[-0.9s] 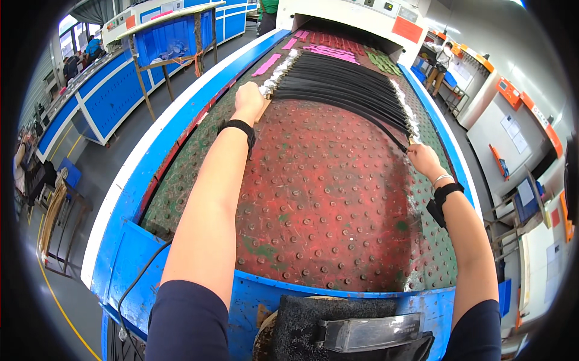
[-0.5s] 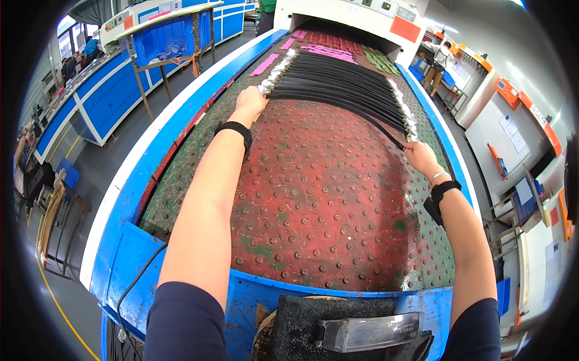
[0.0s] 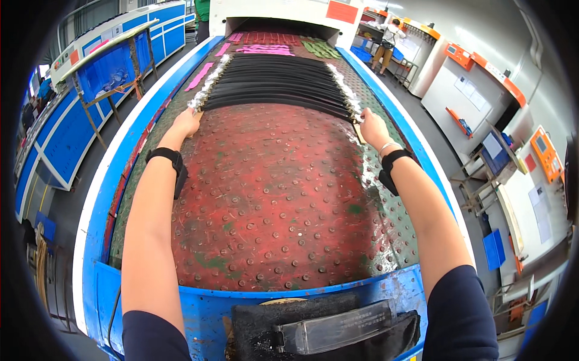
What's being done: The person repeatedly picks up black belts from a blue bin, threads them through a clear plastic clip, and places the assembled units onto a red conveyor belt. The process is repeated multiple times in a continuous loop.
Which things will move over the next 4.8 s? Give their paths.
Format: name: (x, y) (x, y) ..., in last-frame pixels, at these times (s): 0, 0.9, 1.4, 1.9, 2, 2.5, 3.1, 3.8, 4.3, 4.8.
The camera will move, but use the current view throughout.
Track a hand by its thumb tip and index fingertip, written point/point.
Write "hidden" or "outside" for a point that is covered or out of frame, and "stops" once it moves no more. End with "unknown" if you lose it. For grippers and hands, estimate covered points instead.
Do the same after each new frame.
left hand: (194, 121)/(194, 112) (202, 122)/(203, 114) (199, 127)/(202, 114) (198, 127)/(203, 112) (200, 123)/(205, 111) (135, 119)/(140, 93) unknown
right hand: (365, 122)/(363, 118) (359, 125)/(361, 125) (359, 128)/(364, 122) (359, 126)/(365, 116) (368, 122)/(373, 112) (410, 151)/(407, 137) (413, 349)/(409, 340) outside unknown

